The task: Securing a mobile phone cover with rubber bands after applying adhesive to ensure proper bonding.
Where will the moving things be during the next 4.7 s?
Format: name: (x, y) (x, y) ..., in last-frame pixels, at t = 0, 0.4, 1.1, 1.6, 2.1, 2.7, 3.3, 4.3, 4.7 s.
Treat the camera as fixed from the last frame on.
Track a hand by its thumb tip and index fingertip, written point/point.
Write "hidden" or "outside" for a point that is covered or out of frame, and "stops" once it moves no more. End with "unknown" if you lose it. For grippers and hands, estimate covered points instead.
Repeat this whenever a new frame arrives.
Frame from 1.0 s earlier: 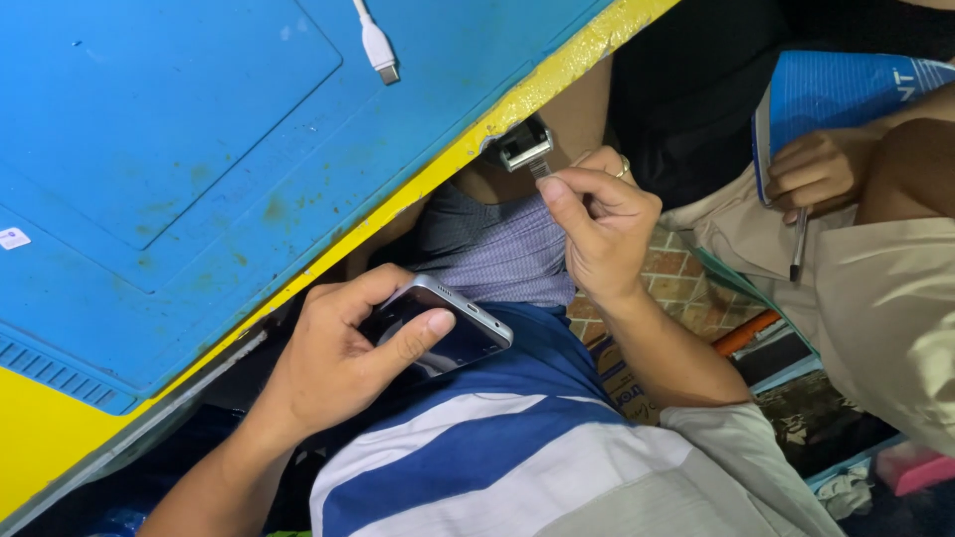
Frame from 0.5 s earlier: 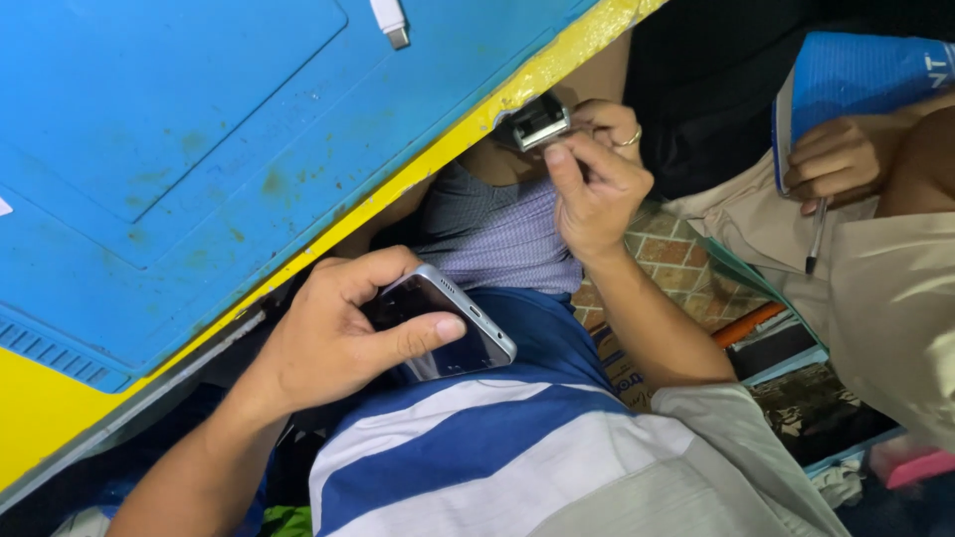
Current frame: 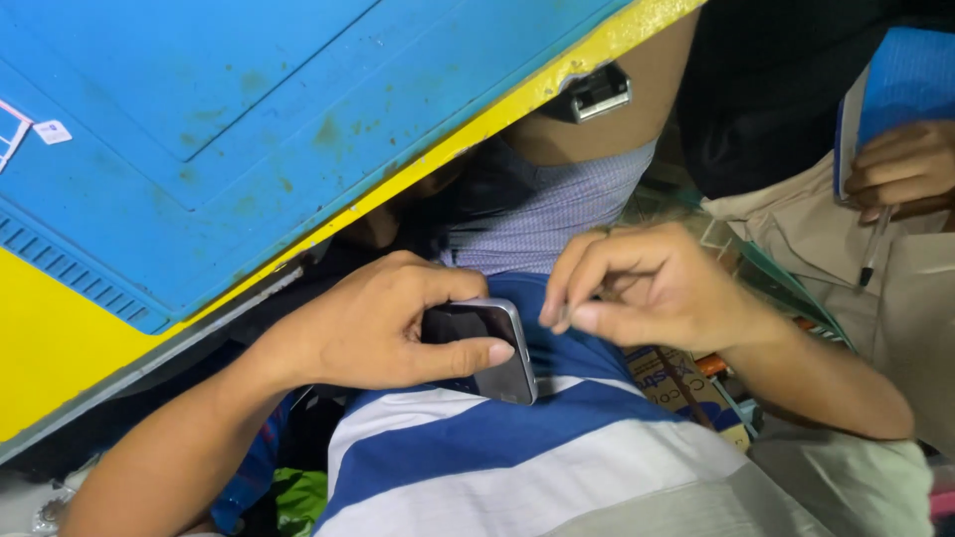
silver smartphone with black screen: (477, 348) (476, 366) (482, 369) (482, 374) (471, 386) (443, 408) (446, 344) (456, 306) (457, 305)
strip of clear tape: (551, 298) (521, 372) (524, 370) (529, 373) (522, 370) hidden hidden (457, 350) (463, 352)
left hand: (505, 355)/(443, 337) (500, 383)/(446, 360) (516, 382)/(445, 357) (518, 387)/(455, 363) (497, 393)/(489, 374) (443, 382)/(471, 395) (462, 353)/(470, 329) (489, 319)/(475, 304) (496, 330)/(479, 304)
right hand: (571, 321)/(569, 323) (538, 373)/(540, 372) (537, 375)/(541, 376) (543, 379)/(539, 376) (532, 372)/(516, 368) (462, 391)/(457, 311) (596, 127)/(637, 60) (613, 118)/(616, 112) (609, 132)/(605, 135)

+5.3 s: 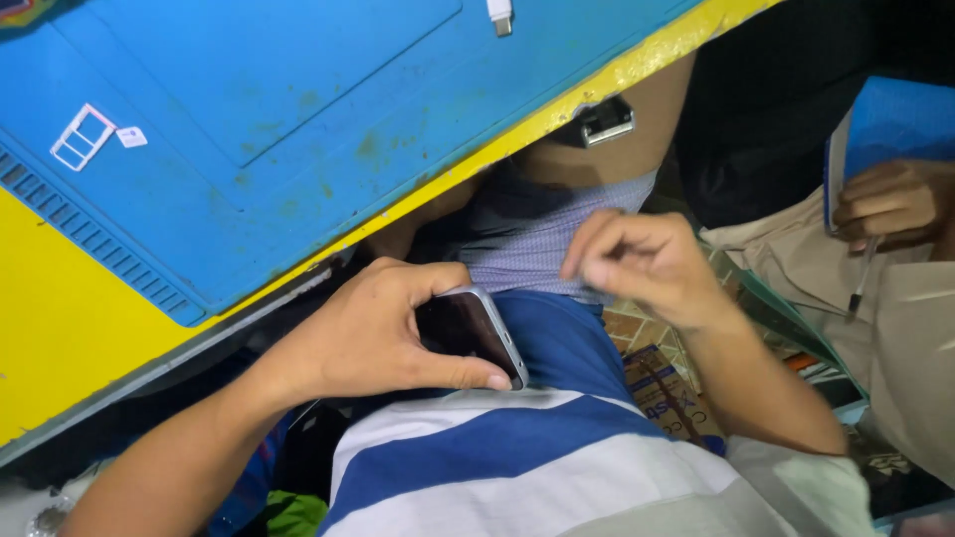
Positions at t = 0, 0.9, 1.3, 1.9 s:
silver smartphone with black screen: (469, 339) (474, 359) stops
strip of clear tape: (579, 280) (516, 397) stops
left hand: (512, 385)/(440, 343) (507, 416)/(445, 350) (507, 397)/(455, 347) (501, 408)/(434, 348)
right hand: (585, 273)/(586, 279) (523, 395)/(526, 398) (523, 392)/(528, 394) (519, 394)/(519, 397)

